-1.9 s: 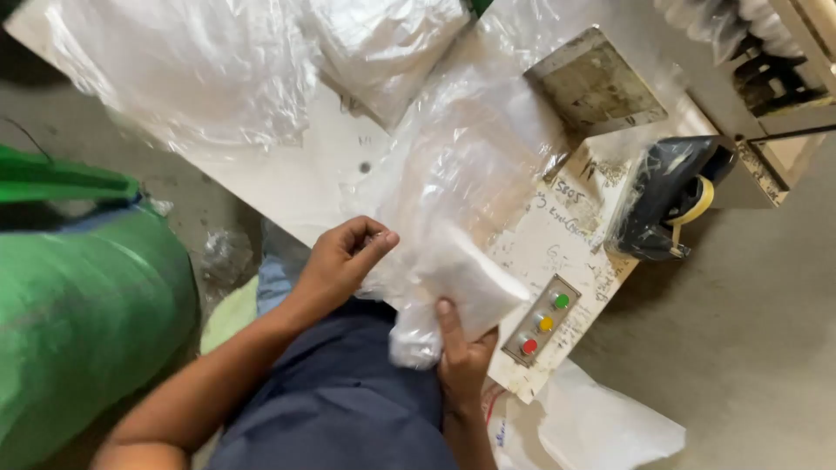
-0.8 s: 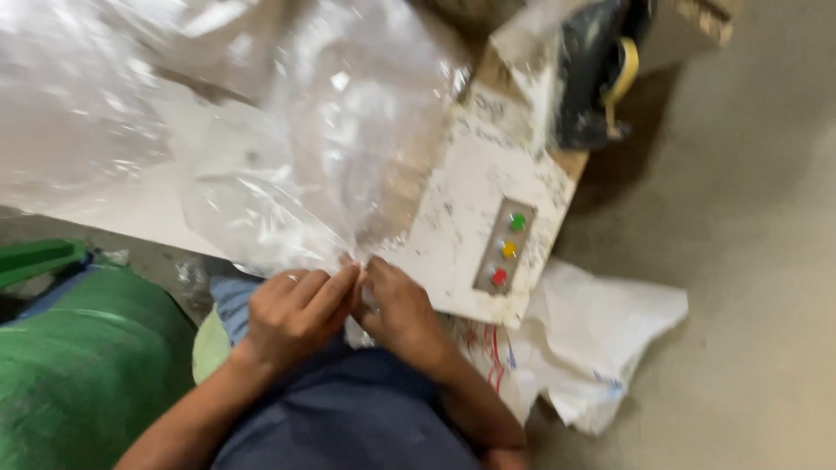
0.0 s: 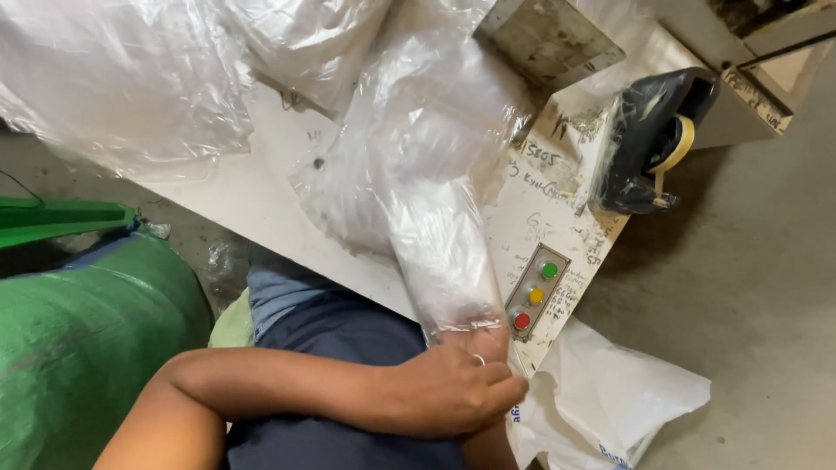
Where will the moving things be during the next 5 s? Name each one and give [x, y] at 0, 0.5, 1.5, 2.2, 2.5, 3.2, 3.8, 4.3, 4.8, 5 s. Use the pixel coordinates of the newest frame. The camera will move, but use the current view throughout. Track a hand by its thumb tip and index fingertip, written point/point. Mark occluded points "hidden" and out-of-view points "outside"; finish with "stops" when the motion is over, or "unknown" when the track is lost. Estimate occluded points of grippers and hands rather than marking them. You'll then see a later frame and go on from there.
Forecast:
folded stack of clear plastic bags: [447, 268] [434, 269] [397, 281] [397, 281] [397, 281] [397, 281] hidden hidden hidden hidden
clear plastic wrapper bag: [431, 242] [428, 268] [373, 311] [373, 311] [373, 311] [373, 311] hidden hidden hidden hidden
stack of clear plastic bags: [438, 117] [438, 117] [457, 165] [447, 206] [425, 370] [373, 360] [427, 246] [428, 256] [433, 277] [435, 275]
left hand: [502, 388]/[502, 390] [437, 280]/[451, 246] [420, 185]/[414, 179] [392, 215]/[394, 220] [347, 401]/[399, 391] [317, 399]/[311, 300] [372, 299]/[331, 225] [359, 266]/[285, 212] [430, 285]/[425, 230] [436, 292]/[417, 226]
right hand: [440, 295]/[459, 260] [459, 296]/[480, 269] [531, 190]/[509, 165] [625, 215]/[635, 194] [631, 256]/[640, 241] [384, 334]/[361, 319] [428, 299]/[436, 283] [438, 283]/[464, 264] [355, 284]/[365, 250] [466, 271]/[503, 248]

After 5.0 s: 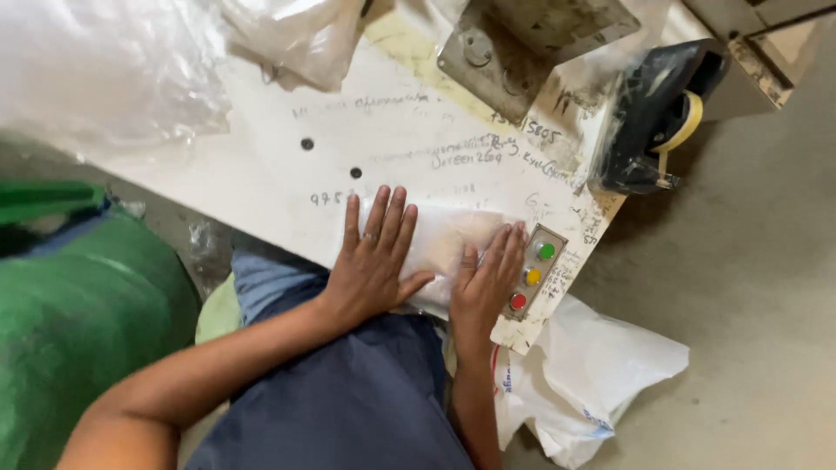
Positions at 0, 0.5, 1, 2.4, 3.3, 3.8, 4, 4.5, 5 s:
stack of clear plastic bags: [438, 255] [436, 288] [465, 258] [434, 229] [430, 196] [441, 209] [438, 204] [410, 220] [403, 236]
clear plastic outer bag: hidden hidden [108, 55] [383, 174] [423, 186] [456, 197] [450, 195] [410, 218] [403, 236]
left hand: [439, 272]/[419, 205] [384, 309]/[356, 206] [120, 86]/[112, 97] [472, 248]/[469, 240] [484, 298]/[490, 281] [433, 227]/[432, 175] [426, 238]/[419, 181] [441, 239]/[419, 197] [424, 199]/[430, 178]
right hand: [469, 249]/[506, 223] [434, 301]/[459, 277] [438, 263]/[453, 231] [441, 266]/[454, 246] [464, 282]/[475, 242] [437, 217]/[436, 178] [466, 204]/[490, 161] [440, 190]/[467, 150] [403, 237]/[456, 198]

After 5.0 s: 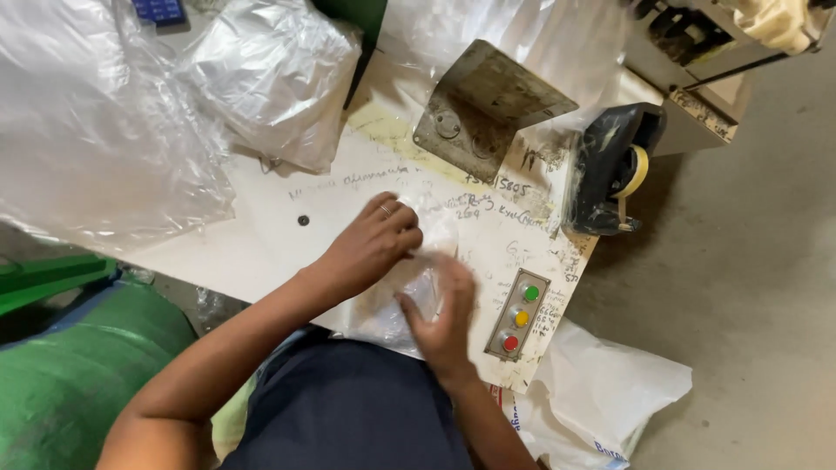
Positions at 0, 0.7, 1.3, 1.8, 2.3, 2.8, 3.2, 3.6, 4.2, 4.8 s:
stack of clear plastic bags: [398, 287] [399, 292] [397, 291] [400, 234] [391, 241] [435, 269] [372, 151] stops
clear plastic outer bag: [398, 287] [399, 292] [397, 291] [400, 234] [391, 241] [435, 269] [372, 151] stops
left hand: [412, 259]/[415, 240] [415, 261]/[417, 252] [404, 259]/[395, 237] [432, 295]/[419, 306] [431, 308]/[420, 315] [419, 259]/[411, 244] outside outside outside outside
right hand: [395, 296]/[439, 258] [402, 278]/[435, 242] [422, 254]/[430, 224] [634, 192]/[623, 208] [588, 264]/[572, 274] [435, 269]/[448, 245] [409, 94]/[450, 59] outside [456, 313]/[462, 285] [611, 58]/[584, 69]

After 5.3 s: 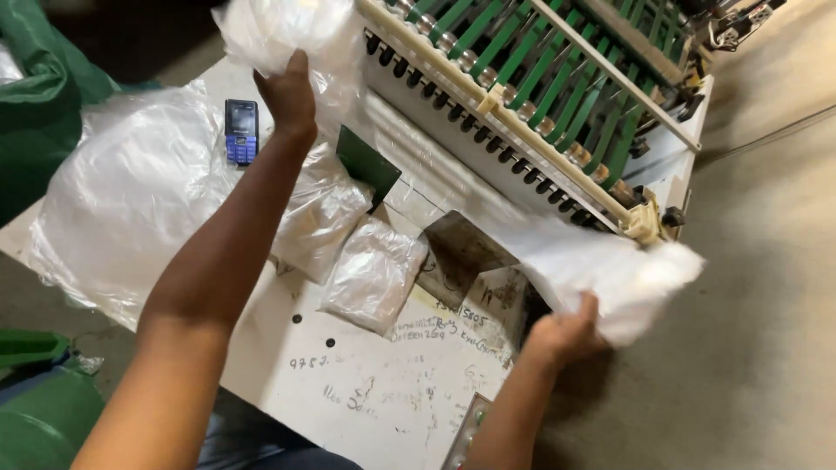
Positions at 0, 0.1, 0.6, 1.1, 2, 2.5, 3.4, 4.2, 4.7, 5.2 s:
stack of clear plastic bags: [607, 274] [640, 316] [547, 386] outside [437, 397] [399, 408] [374, 425] [394, 423] [384, 450] [384, 450]
stack of clear plastic bags: [294, 39] [311, 55] [343, 339] [360, 314] [360, 314] [360, 314] [360, 314] [360, 314] [360, 314] [406, 332]
clear plastic wrapper bag: hidden hidden hidden hidden hidden [285, 416] [293, 394] [348, 390] [382, 454] [382, 454]
left hand: [308, 52]/[285, 42] [294, 77]/[303, 56] [381, 299]/[368, 267] outside [408, 420]/[387, 366] [313, 349]/[316, 350] [352, 365]/[354, 368] [400, 403]/[399, 397] [362, 334]/[307, 274] [373, 367]/[362, 354]
right hand: [583, 268]/[590, 279] [615, 326]/[612, 333] [611, 401]/[596, 385] outside/[403, 459] [443, 413]/[439, 395] [405, 415]/[411, 404] [366, 414]/[387, 388] [414, 452]/[406, 410] [456, 402]/[472, 380] [445, 369]/[446, 335]

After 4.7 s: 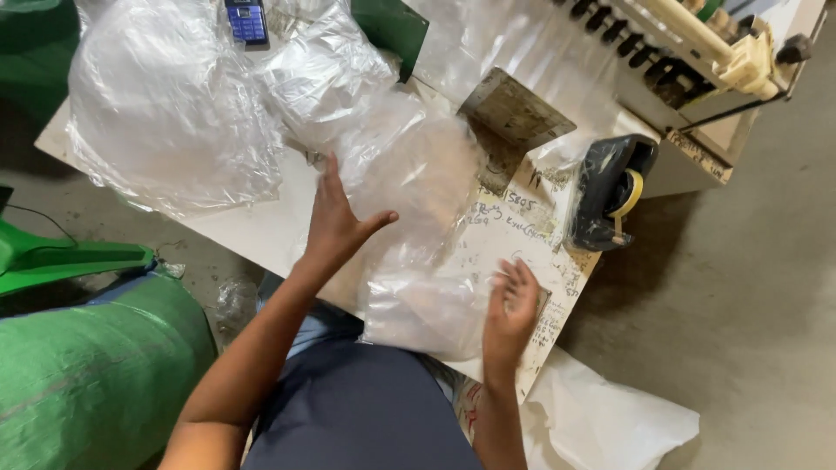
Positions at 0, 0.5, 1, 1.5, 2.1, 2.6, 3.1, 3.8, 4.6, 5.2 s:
stack of clear plastic bags: [425, 311] [425, 311] [425, 311] [425, 311] [407, 290] [396, 278] hidden hidden hidden hidden
stack of clear plastic bags: [411, 183] [441, 201] [400, 330] [408, 340] [422, 275] [477, 248] [409, 277] [380, 316] [437, 294] [465, 286]
clear plastic wrapper bag: [421, 311] [421, 311] [421, 311] [421, 311] [400, 288] [387, 274] hidden hidden hidden hidden
clear plastic outer bag: hidden hidden hidden hidden hidden hidden hidden hidden [199, 153] [372, 258]
left hand: [398, 218]/[334, 156] [409, 244]/[397, 232] [362, 336]/[374, 341] [376, 338]/[364, 283] [424, 289]/[413, 264] [376, 311]/[375, 297] [414, 286]/[406, 242] [359, 307]/[368, 284] [259, 190]/[251, 192] [394, 257]/[398, 256]
right hand: [500, 283]/[517, 263] [487, 248]/[488, 216] [461, 330]/[473, 287] [417, 346]/[409, 322] [420, 302]/[437, 294] [474, 277]/[492, 278] [394, 282]/[406, 258] [408, 335]/[411, 320] [416, 334]/[423, 318] [430, 324]/[443, 310]

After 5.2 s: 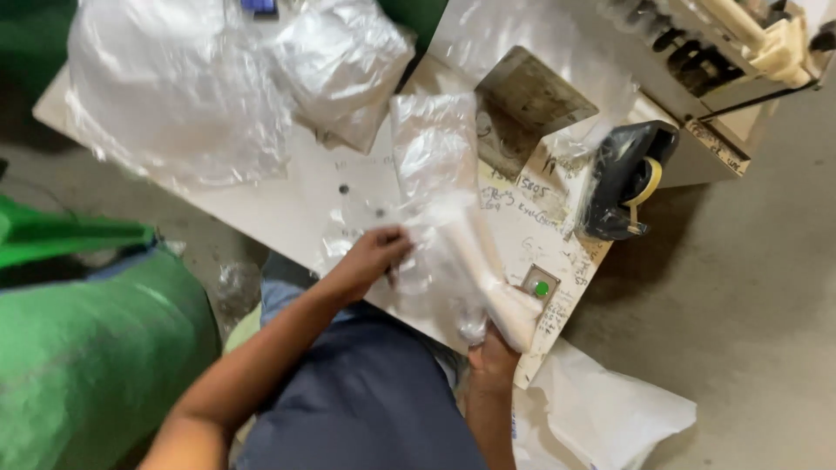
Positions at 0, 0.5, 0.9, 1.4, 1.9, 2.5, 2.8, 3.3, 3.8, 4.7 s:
stack of clear plastic bags: [483, 274] [441, 269] [462, 275] [463, 272] [447, 313] [443, 305] [442, 301] [493, 280] [461, 265] [462, 265]
clear plastic outer bag: [385, 242] [429, 242] [457, 267] [468, 267] [447, 313] [443, 305] [442, 301] [493, 280] [461, 265] [462, 265]
left hand: [408, 241]/[411, 241] [484, 305]/[494, 294] [525, 350]/[532, 339] [451, 300]/[461, 265] [478, 299]/[489, 280] [463, 280]/[461, 265] [454, 268]/[453, 250] [479, 293]/[470, 291] [481, 327]/[470, 330] [488, 319]/[480, 325]
right hand: [442, 310]/[456, 297] [476, 312]/[461, 297] [522, 291]/[505, 283] [496, 266]/[519, 238] [466, 305]/[529, 261] [466, 288]/[493, 265] [472, 282]/[483, 269] [625, 238]/[631, 248] [631, 257]/[621, 276] [539, 313]/[523, 327]

